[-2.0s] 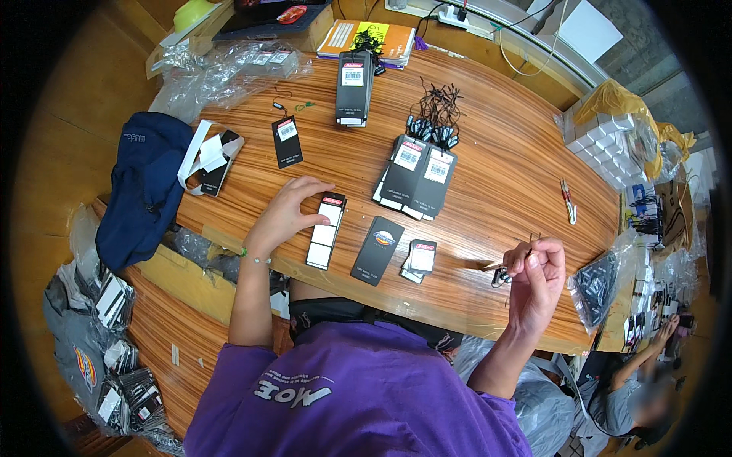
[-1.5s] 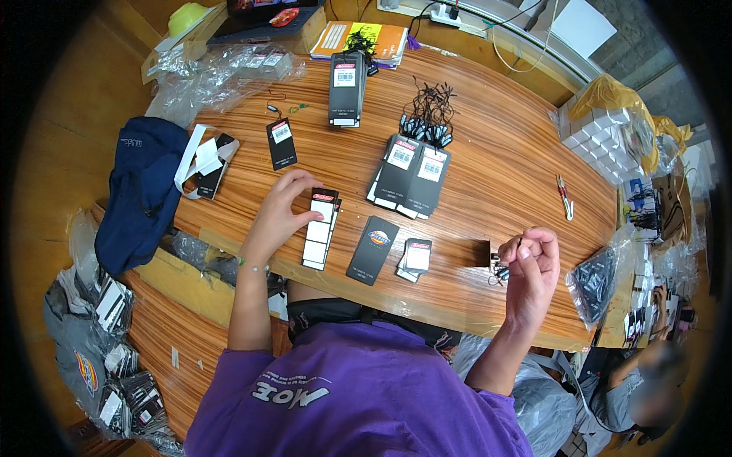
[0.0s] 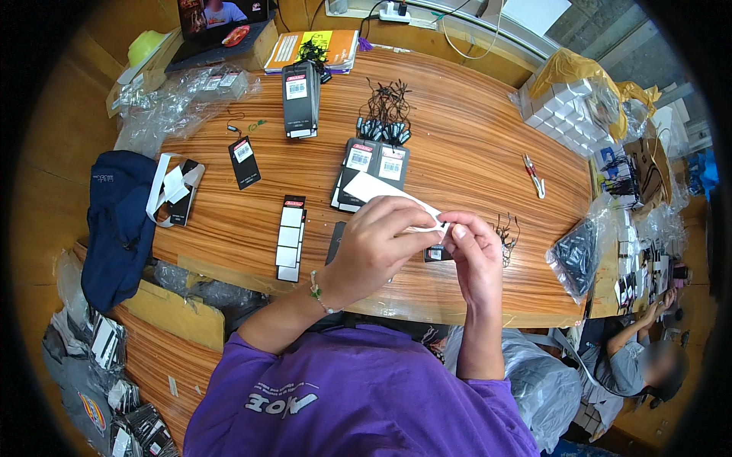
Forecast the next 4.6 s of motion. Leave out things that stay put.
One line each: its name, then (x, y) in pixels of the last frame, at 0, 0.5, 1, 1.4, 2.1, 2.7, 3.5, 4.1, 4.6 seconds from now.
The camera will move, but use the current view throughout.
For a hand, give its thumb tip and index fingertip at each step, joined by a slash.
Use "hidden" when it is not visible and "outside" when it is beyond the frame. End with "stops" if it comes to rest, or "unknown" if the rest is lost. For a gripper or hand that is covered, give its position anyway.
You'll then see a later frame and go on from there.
black hang tag with barcode label and cord: (437, 252) (423, 254) (436, 248) (433, 242) (415, 228) (420, 243) (407, 265) (446, 193) (448, 185)
long white label tag: (387, 197) (423, 232) hidden hidden hidden hidden hidden hidden hidden
left hand: (426, 243)/(436, 233) (416, 230)/(426, 227) (433, 246)/(435, 222) (423, 230)/(424, 214) (416, 218)/(418, 208) (419, 228)/(426, 221) (420, 238)/(430, 235) (451, 172)/(456, 171) (431, 186)/(436, 185)
right hand: (452, 227)/(446, 217) (528, 211)/(522, 211) (529, 221)/(516, 218) (471, 226)/(477, 209) (445, 236)/(456, 220) (434, 237)/(445, 222) (429, 246)/(435, 242) (436, 216)/(454, 166) (438, 195)/(451, 178)

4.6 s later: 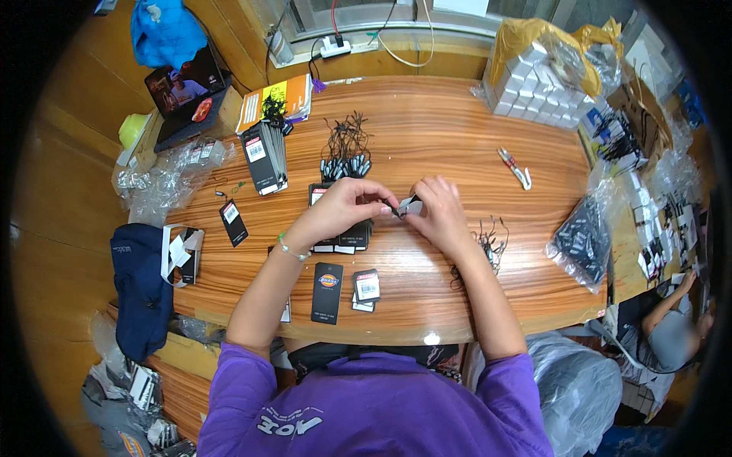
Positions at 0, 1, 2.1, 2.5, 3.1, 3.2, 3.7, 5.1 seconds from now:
black hang tag with barcode label and cord: (409, 207) (410, 209) (410, 211) (408, 211) (407, 218) (414, 219) (431, 232) (430, 238)
left hand: (388, 213)/(394, 210) (384, 246)/(389, 242) (382, 244)/(388, 242) (383, 242)/(385, 237) (394, 197)/(395, 195) (396, 194)/(397, 192) (404, 184)/(406, 181) (430, 220)/(437, 196)
right hand: (406, 217)/(414, 198) (419, 225)/(409, 211) (417, 222)/(408, 210) (420, 221)/(406, 210) (408, 229)/(401, 205) (409, 228)/(404, 208) (427, 221)/(417, 193) (460, 184)/(441, 185)

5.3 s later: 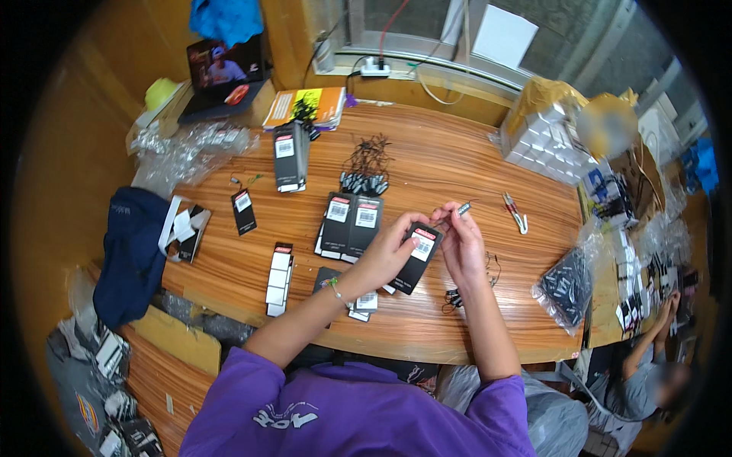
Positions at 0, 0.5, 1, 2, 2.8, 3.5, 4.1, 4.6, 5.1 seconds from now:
black hang tag with barcode label and cord: (414, 258) (374, 224) (371, 228) stops
black logo hang tag: (326, 282) (326, 282) (326, 282) (325, 304) (348, 299) (401, 317) (400, 314) (397, 305) (395, 280)
small barcode tag: (367, 300) (367, 300) (367, 300) (373, 295) (344, 292) (403, 316) (406, 313) (406, 300) (398, 277)
black cord with plastic seal: hidden hidden hidden hidden (479, 295) (481, 293) (416, 293) (415, 279) hidden
left hand: (418, 240)/(425, 222) (372, 211)/(374, 193) (362, 216)/(357, 191) (328, 302)/(326, 282) (333, 289)/(331, 276) (395, 308)/(401, 304) (399, 305)/(405, 303) (398, 294)/(403, 287) (391, 278)/(390, 266)
right hand: (459, 208)/(445, 207) (432, 109)/(424, 124) (378, 114)/(374, 125) (375, 295)/(375, 281) (489, 291)/(490, 285) (476, 299)/(484, 291) (494, 292)/(492, 275) (500, 265)/(495, 253) (414, 285)/(416, 282)

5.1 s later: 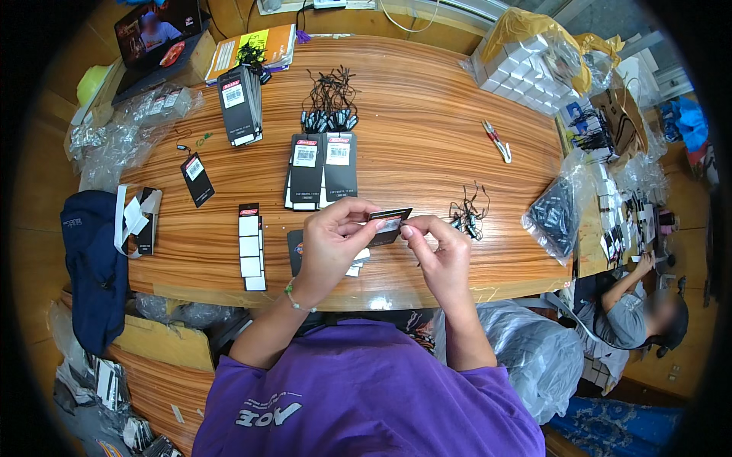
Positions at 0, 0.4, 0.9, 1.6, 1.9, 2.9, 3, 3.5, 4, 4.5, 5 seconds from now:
black logo hang tag: (384, 227) (386, 221) (378, 223) (380, 220) (383, 226) (367, 227) (372, 233) (389, 254) (447, 240) (424, 214) (417, 221)
small barcode tag: (388, 224) hidden hidden hidden hidden hidden hidden (392, 245) hidden hidden hidden
long white label tag: (250, 247) (250, 247) (250, 247) (250, 247) (250, 247) (250, 247) (250, 247) (250, 247) (251, 247) (283, 238) (393, 212)
left hand: (379, 225)/(376, 211) (379, 228)/(376, 220) (368, 240)/(364, 233) (371, 232)/(367, 226) (367, 231)/(360, 223) (363, 227)/(365, 218) (369, 234)/(374, 230) (384, 234)/(384, 230) (267, 218)/(258, 188) (275, 224)/(268, 203) (390, 223)/(388, 211)
right hand: (406, 230)/(408, 226) (395, 230)/(399, 229) (388, 228)/(381, 236) (390, 231)/(393, 232) (395, 229)/(402, 220) (397, 224)/(386, 222) (394, 232)/(386, 231) (487, 187)/(478, 187) (530, 219)/(518, 217) (456, 208)/(454, 196) (407, 217)/(422, 202)

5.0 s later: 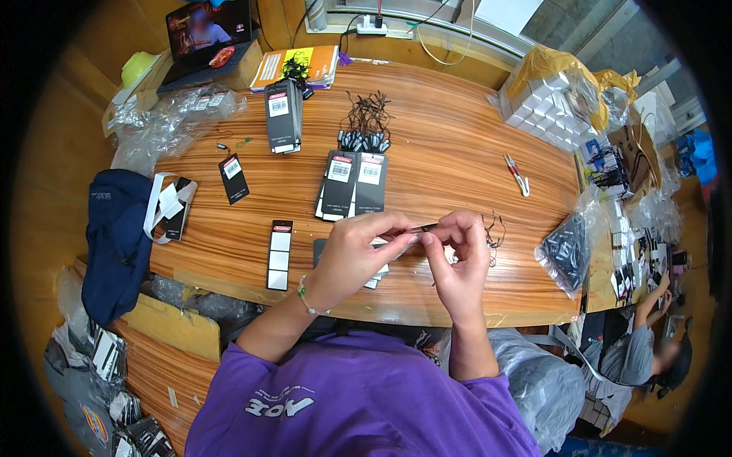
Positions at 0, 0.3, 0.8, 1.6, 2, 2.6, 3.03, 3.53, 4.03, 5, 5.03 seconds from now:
black logo hang tag: (436, 240) (432, 243) (425, 249) (438, 225) (425, 242) (409, 233) (405, 235) (407, 252) (396, 259) (399, 257) (391, 252)
black cord with plastic seal: hidden hidden hidden (445, 233) (414, 227) (407, 220) (405, 216) (420, 228) (421, 241) (440, 200) (437, 194)
left hand: (413, 238)/(412, 227) (413, 244)/(414, 232) (414, 237)/(420, 226) (400, 226)/(409, 220) (419, 236)/(418, 220) (403, 217)/(405, 208) (409, 224)/(411, 210) (411, 232)/(416, 221) (411, 243)/(417, 233) (402, 232)/(411, 213) (397, 228)/(408, 213)
right hand: (428, 235)/(442, 222) (429, 234)/(445, 224) (433, 227)/(446, 217) (507, 212)/(500, 208) (496, 209)/(487, 205) (440, 229)/(448, 210) (434, 234)/(444, 215) (434, 231)/(448, 210) (426, 242)/(437, 216) (460, 176)/(440, 184) (462, 167)/(442, 175)

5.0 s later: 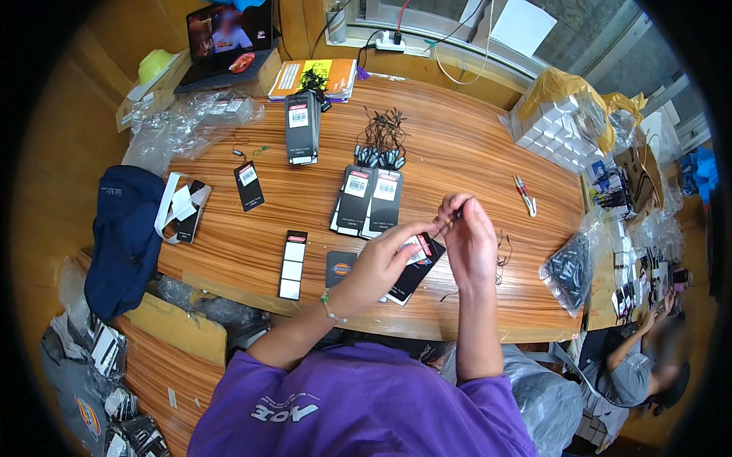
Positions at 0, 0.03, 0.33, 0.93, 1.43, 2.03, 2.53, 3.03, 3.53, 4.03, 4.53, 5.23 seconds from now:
black logo hang tag: (414, 267) (406, 262) (357, 210) (353, 194) stops
small barcode tag: (416, 248) (408, 243) (358, 193) (355, 178) stops
black cord with plastic seal: (454, 215) (452, 209) (390, 146) hidden hidden hidden hidden hidden hidden hidden hidden hidden
black logo hang tag: (340, 272) (340, 272) (340, 272) (340, 272) (340, 272) (340, 275) (346, 286) (390, 276) (410, 300) (448, 280) (446, 275) (435, 248)
small barcode tag: (387, 271) (387, 271) (387, 271) (387, 271) (387, 271) (389, 271) (385, 280) (377, 267) (404, 294) (447, 276) (448, 273) (433, 244)
black cord with plastic seal: hidden hidden hidden hidden hidden hidden hidden (502, 263) (512, 254) (495, 243) (456, 248) (445, 230)
left hand: (415, 244)/(425, 226) (411, 239)/(422, 225) (362, 192)/(367, 174) (356, 181)/(359, 156) (338, 286)/(336, 242) (340, 276)/(334, 250) (339, 273)/(340, 256) (367, 268)/(369, 248) (396, 289)/(405, 274) (443, 272)/(450, 268) (442, 269)/(451, 262) (425, 241)/(433, 228)
right hand: (474, 192)/(455, 199) (476, 183)/(458, 190) (449, 75)/(440, 85) (392, 72)/(383, 82) (386, 98)/(385, 101) (393, 277)/(397, 258) (390, 277)/(392, 267) (504, 257)/(506, 257) (514, 256)/(515, 256) (496, 244)/(497, 227) (459, 248)/(460, 239) (496, 236)/(494, 228)

